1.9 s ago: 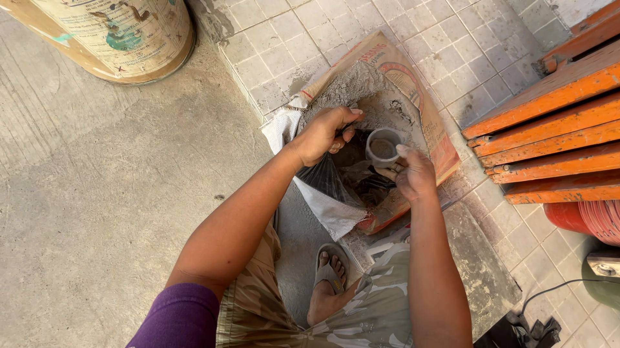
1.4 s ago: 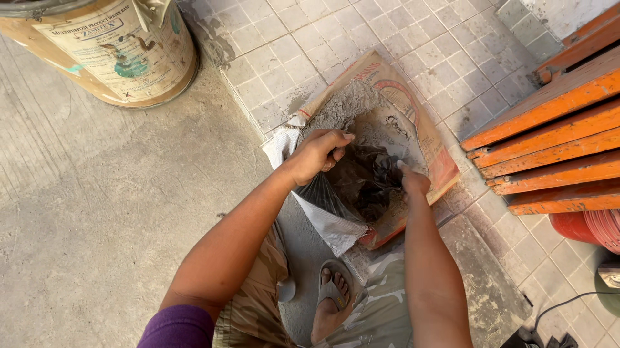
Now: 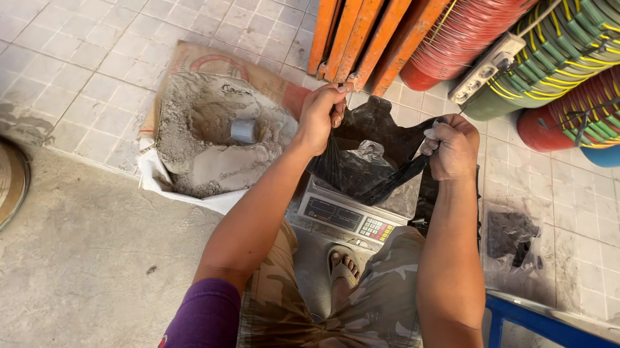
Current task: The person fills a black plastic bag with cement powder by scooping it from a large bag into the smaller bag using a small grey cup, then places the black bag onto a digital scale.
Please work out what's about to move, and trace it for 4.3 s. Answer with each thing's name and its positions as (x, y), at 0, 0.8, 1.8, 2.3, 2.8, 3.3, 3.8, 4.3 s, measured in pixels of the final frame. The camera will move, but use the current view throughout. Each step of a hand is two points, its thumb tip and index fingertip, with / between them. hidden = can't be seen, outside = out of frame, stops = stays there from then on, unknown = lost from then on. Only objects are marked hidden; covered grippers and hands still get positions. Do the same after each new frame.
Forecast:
black plastic bag: (368, 155) (391, 155) stops
left hand: (340, 90)/(352, 94) (374, 129)/(365, 134) (387, 138)/(378, 140) (384, 134)/(372, 137) (389, 139)/(375, 135) (389, 139)/(374, 134) (396, 135)/(365, 110) (396, 135)/(365, 112)
right hand: (429, 127)/(436, 125) (425, 148)/(433, 153) (420, 146)/(438, 146) (415, 154)/(433, 156) (416, 153)/(435, 148) (416, 152)/(436, 148) (424, 144)/(458, 136) (423, 147)/(453, 140)

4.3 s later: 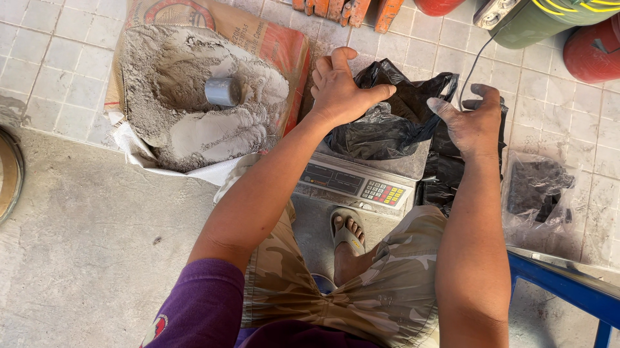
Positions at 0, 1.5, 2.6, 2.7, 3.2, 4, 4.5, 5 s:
black plastic bag: (391, 115) (391, 115) (391, 115) (392, 115) (393, 115) (368, 114) (194, 137) (183, 137)
left hand: (393, 90)/(355, 60) (392, 92)/(358, 63) (390, 90)/(363, 77) (379, 85)/(367, 89) (385, 82)/(386, 77) (333, 43)/(322, 66) (144, 90)/(153, 79) (113, 116)/(128, 106)
right hand: (431, 101)/(472, 88) (431, 103)/(470, 88) (430, 105)/(460, 102) (434, 106)/(448, 114) (444, 97)/(457, 102) (441, 76)/(453, 80) (282, 39)/(293, 45) (245, 48)/(244, 51)

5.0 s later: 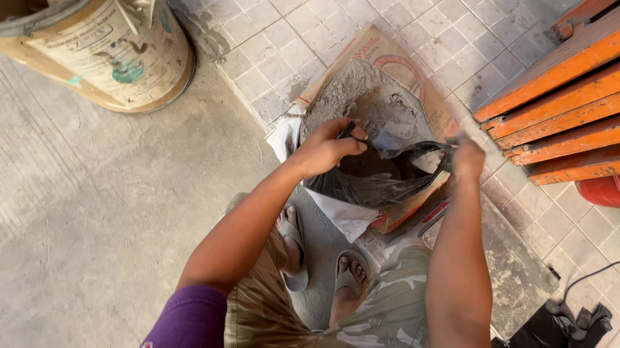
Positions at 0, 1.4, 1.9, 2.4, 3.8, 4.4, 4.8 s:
black plastic bag: (373, 178) (370, 168) (350, 182) (347, 186) (344, 186) (361, 179) (361, 178)
small grey cup: (388, 143) (392, 106) (376, 137) (377, 139) (373, 151) (398, 130) (387, 135)
left hand: (361, 141)/(364, 136) (362, 140)/(364, 148) (358, 117)/(353, 109) (358, 116)/(356, 109) (358, 116)/(358, 108) (360, 124)/(357, 113) (361, 135)/(355, 123)
right hand: (452, 139)/(445, 138) (395, 107)/(410, 99) (375, 140)/(393, 121) (367, 151)/(389, 122) (370, 173)/(377, 137) (403, 127)/(405, 125) (404, 130)/(399, 154)

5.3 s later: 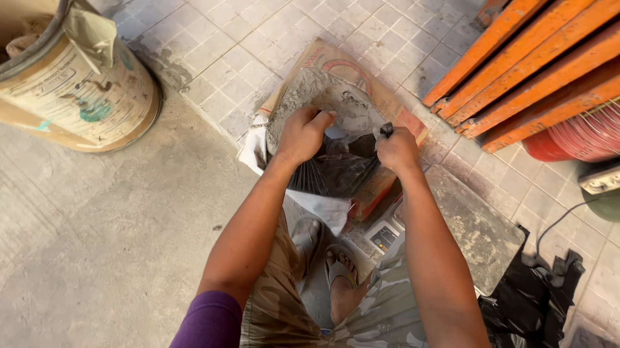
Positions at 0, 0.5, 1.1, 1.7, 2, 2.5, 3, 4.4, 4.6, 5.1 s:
black plastic bag: (334, 169) (456, 179) (545, 241) (525, 244) (525, 243) (525, 243) (547, 234) (510, 217) (512, 218) (531, 221)
left hand: (325, 107)/(326, 123) (456, 115)/(448, 133) (569, 195)/(561, 202) (534, 216)/(515, 211) (554, 224)/(514, 171) (549, 219)/(513, 180) (569, 175)/(557, 191) (526, 196)/(491, 164) (528, 191)/(505, 184) (555, 170)/(550, 171)
right hand: (381, 135)/(382, 143) (524, 163)/(506, 180) (611, 238)/(588, 245) (566, 239)/(577, 245) (567, 233)/(615, 244) (564, 235)/(589, 245) outside (546, 218)/(608, 226) (543, 220)/(552, 227) outside

